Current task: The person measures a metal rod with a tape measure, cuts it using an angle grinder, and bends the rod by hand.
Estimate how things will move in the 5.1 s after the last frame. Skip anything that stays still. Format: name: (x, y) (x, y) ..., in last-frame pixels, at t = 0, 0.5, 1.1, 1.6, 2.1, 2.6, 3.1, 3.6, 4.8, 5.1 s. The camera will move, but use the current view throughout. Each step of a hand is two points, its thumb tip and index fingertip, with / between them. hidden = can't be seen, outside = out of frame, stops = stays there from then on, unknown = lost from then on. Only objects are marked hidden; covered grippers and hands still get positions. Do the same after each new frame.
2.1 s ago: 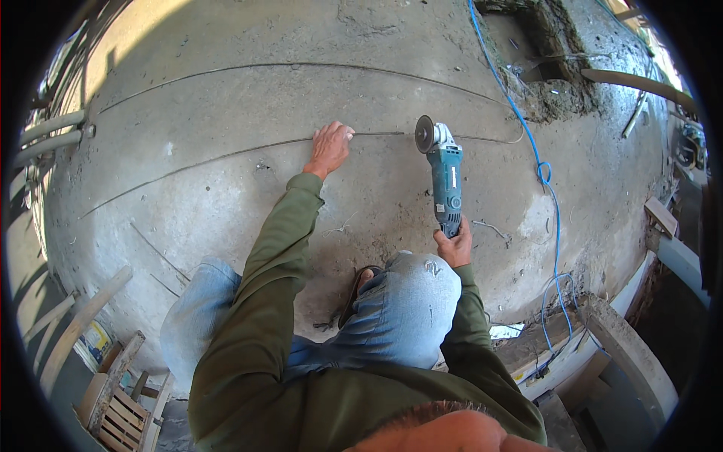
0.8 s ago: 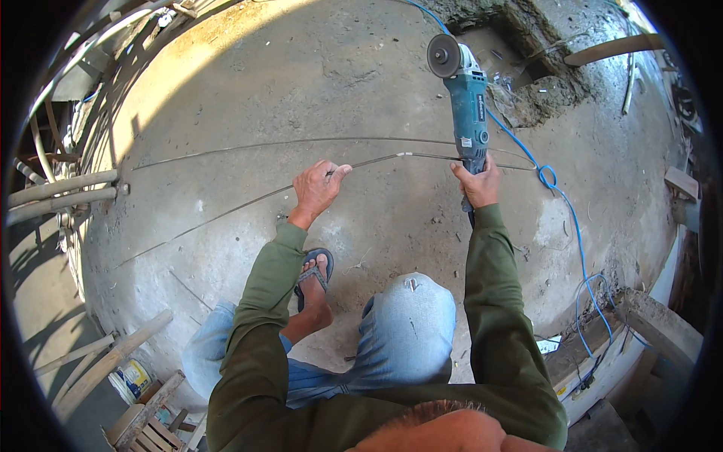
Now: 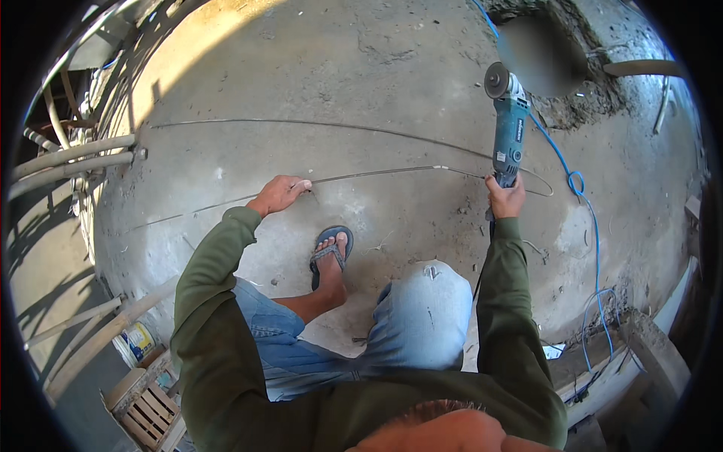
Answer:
teal angle grinder: (509, 132) (527, 134) (545, 128) (552, 121) (534, 113) (533, 135) (525, 140) (515, 149) (517, 311) (535, 300)
straight thin metal rod: (296, 184) (301, 176) (304, 175) (315, 178) (287, 164) (318, 184) (308, 166) (303, 166) (363, 120) (361, 121)
long metal rod with bent end: (367, 129) (395, 136) (403, 139) (402, 120) (393, 100) (391, 122) (378, 137) (399, 149) stops
left hand: (311, 185)/(302, 192) (302, 177)/(289, 187) (310, 176)/(300, 187) (324, 173)/(314, 185) (303, 163)/(295, 170) (324, 182)/(317, 190) (319, 166)/(310, 173) (311, 162)/(305, 168) (363, 121)/(363, 116) (363, 125)/(362, 119)
right hand: (491, 176)/(500, 175) (499, 174)/(511, 172) (513, 161)/(524, 162) (515, 149)/(529, 153) (505, 150)/(513, 155) (498, 163)/(510, 170) (490, 167)/(501, 173) (490, 178)/(496, 184) (489, 311)/(486, 312) (507, 303)/(505, 298)

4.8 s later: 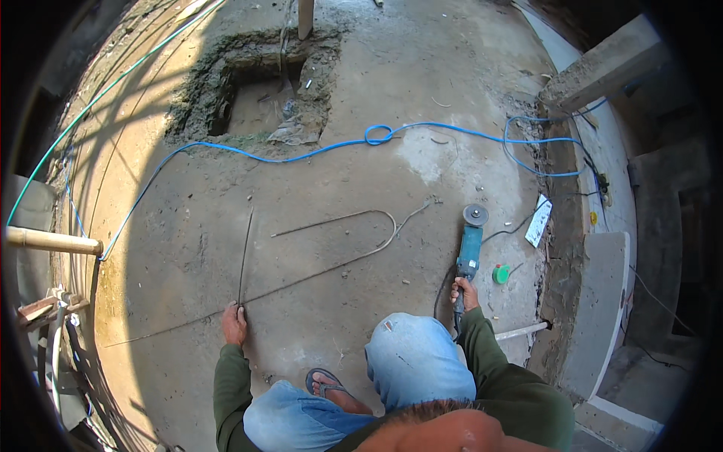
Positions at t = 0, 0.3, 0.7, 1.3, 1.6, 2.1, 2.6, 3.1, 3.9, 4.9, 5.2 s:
teal angle grinder: (470, 249) (469, 223) (473, 224) (462, 229) stops
straight thin metal rod: (238, 307) (239, 309) (255, 319) (276, 306) (307, 289) (299, 366) (299, 364) (226, 295) (220, 304) (271, 292) (255, 298)
long metal rod with bent end: (288, 286) (288, 286) (288, 286) (288, 286) (288, 286) (288, 286) (288, 286) (288, 286) (252, 284) (305, 278) (295, 280)
left hand: (239, 308)/(236, 305) (241, 310)/(238, 306) (256, 316)/(255, 313) (279, 302)/(280, 307) (324, 269)/(322, 270) (298, 366)/(293, 362) (306, 364)/(304, 358) (221, 308)/(222, 304) (211, 310)/(213, 309) (210, 315)/(208, 314) (208, 319)/(209, 315)
right hand: (457, 277)/(457, 279) (460, 252)/(455, 252) (463, 258)/(468, 264) (410, 241)/(420, 215) (332, 270)/(307, 257) (403, 228)/(399, 225) (436, 202)/(434, 199) (412, 220)/(411, 216) (383, 248)/(386, 243) (369, 259)/(369, 255) (365, 256)/(366, 250)

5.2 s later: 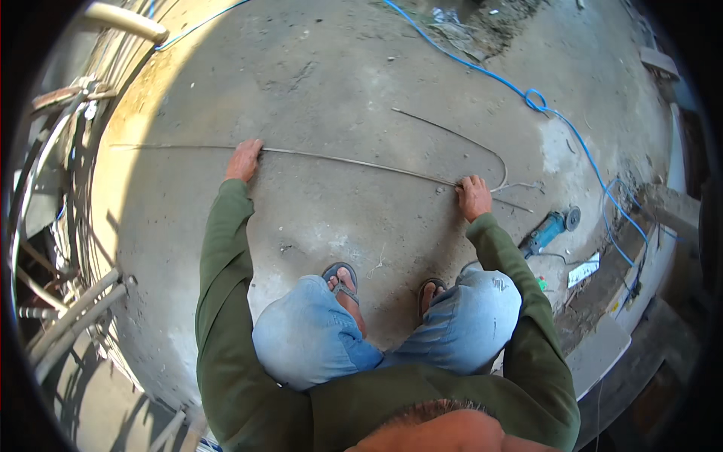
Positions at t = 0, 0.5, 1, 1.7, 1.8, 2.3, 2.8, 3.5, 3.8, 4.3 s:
straight thin metal rod: (328, 158) (274, 184) (280, 259) (279, 262) (285, 262) (322, 239) (320, 236) (334, 230) stops
long metal rod with bent end: (367, 165) (284, 200) (283, 272) (284, 263) (294, 257) (351, 217) (349, 213) (368, 200) (365, 202) (372, 198)
left hand: (255, 153)/(259, 149) (258, 192)/(262, 187) (265, 275)/(267, 265) (259, 281)/(260, 274) (261, 281)/(260, 272) (271, 272)/(273, 265) (271, 270)/(269, 269) stops
right hand: (458, 188)/(462, 184) (481, 182)/(480, 178) (469, 183)/(467, 180) (418, 187)/(416, 181) (414, 190)/(412, 185) (382, 167)/(376, 150) (374, 150)/(381, 146) (403, 130)/(406, 124) (411, 134)/(407, 126) (463, 124)/(460, 116)

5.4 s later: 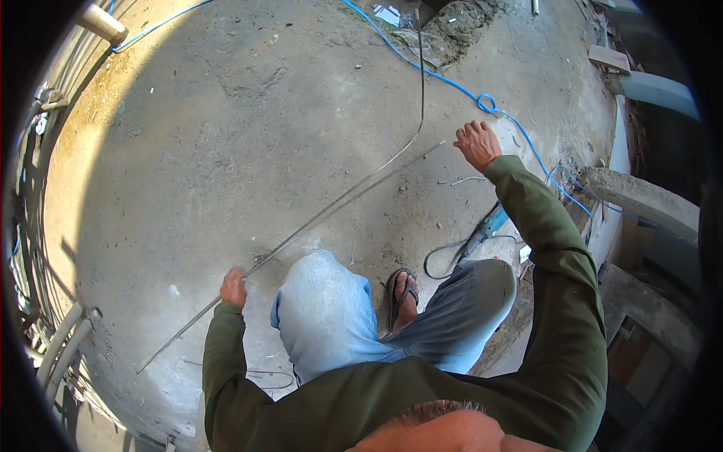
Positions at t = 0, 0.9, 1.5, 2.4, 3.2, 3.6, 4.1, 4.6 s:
straight thin metal rod: (299, 234) (294, 242) (302, 236) (307, 242) (311, 235) (311, 234) (312, 239) (316, 239)
long metal rod with bent end: (337, 201) (326, 211) (346, 201) (356, 200) (360, 196) (358, 197) (360, 198) (364, 197)
left hand: (243, 280)/(241, 275) (244, 283)/(241, 278) (242, 285)/(239, 279) (241, 293)/(236, 287) (239, 291)/(235, 285) (239, 290)/(235, 283) (237, 296)/(233, 287) (237, 297)/(232, 289)
right hand: (456, 142)/(458, 133) (414, 116)/(402, 111) (439, 135)/(444, 133) (442, 144)/(449, 142) (440, 138)/(450, 131) (451, 137)/(460, 131) (450, 141)/(457, 136) (448, 143)/(454, 137)

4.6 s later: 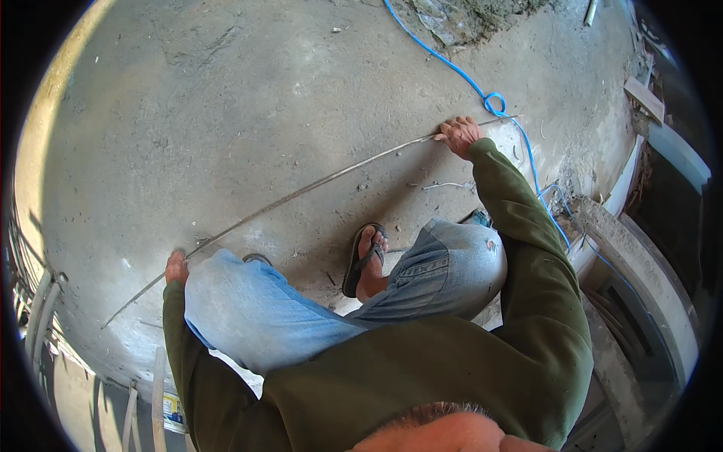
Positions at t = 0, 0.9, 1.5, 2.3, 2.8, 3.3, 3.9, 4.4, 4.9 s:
straight thin metal rod: (271, 207) (277, 208) (223, 233) (209, 252) (212, 253) (214, 250) (213, 246) (231, 236) (280, 214)
long metal rod with bent end: (322, 181) (320, 167) (248, 209) (235, 234) (241, 236) (243, 235) (244, 230) (276, 216) (328, 194)
left hand: (186, 264)/(182, 256) (184, 261)/(182, 256) (196, 255)/(189, 248) (178, 263)/(175, 270) (177, 268)/(176, 273) (179, 266)/(181, 268) (178, 263)/(184, 261) (181, 262)/(185, 263) (176, 266)/(176, 270)
right hand: (435, 138)/(444, 131) (443, 146)/(450, 142) (444, 137)/(435, 124) (464, 151)/(450, 147) (460, 165)/(447, 161) (449, 165)/(440, 163) (432, 162)/(426, 160) (434, 163)/(428, 160) (442, 168)/(433, 153)

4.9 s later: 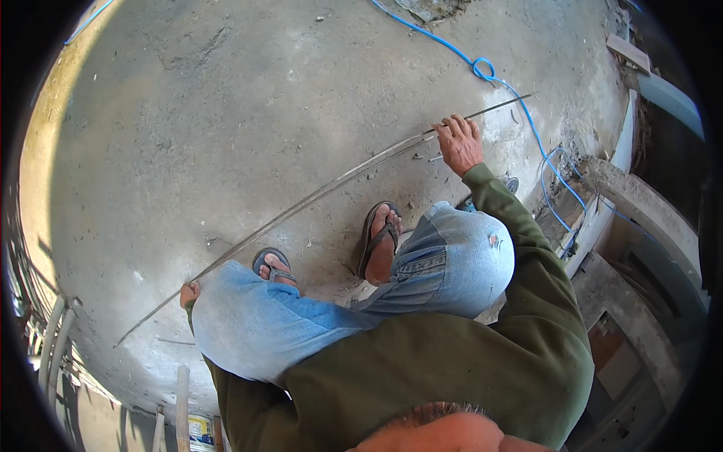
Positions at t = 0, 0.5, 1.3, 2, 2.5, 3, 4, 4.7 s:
straight thin metal rod: (288, 215) (284, 216) (273, 223) (304, 204) stops
long metal rod with bent end: (333, 183) (329, 185) (317, 195) (342, 177) (342, 177) (367, 147) (361, 143) (367, 167)
left hand: (189, 284)/(190, 288) (178, 282)/(181, 287) (174, 282)/(175, 288) (150, 241)/(147, 246) (350, 102)/(343, 94) (393, 126)/(390, 114) (384, 121)/(378, 110) (458, 184)/(440, 169)
right hand: (442, 136)/(431, 124) (432, 117)/(422, 111) (417, 134)/(410, 115) (444, 147)/(446, 139) (410, 147)/(408, 144) (403, 144)/(399, 140) (452, 200)/(460, 207) (466, 208)/(468, 199)

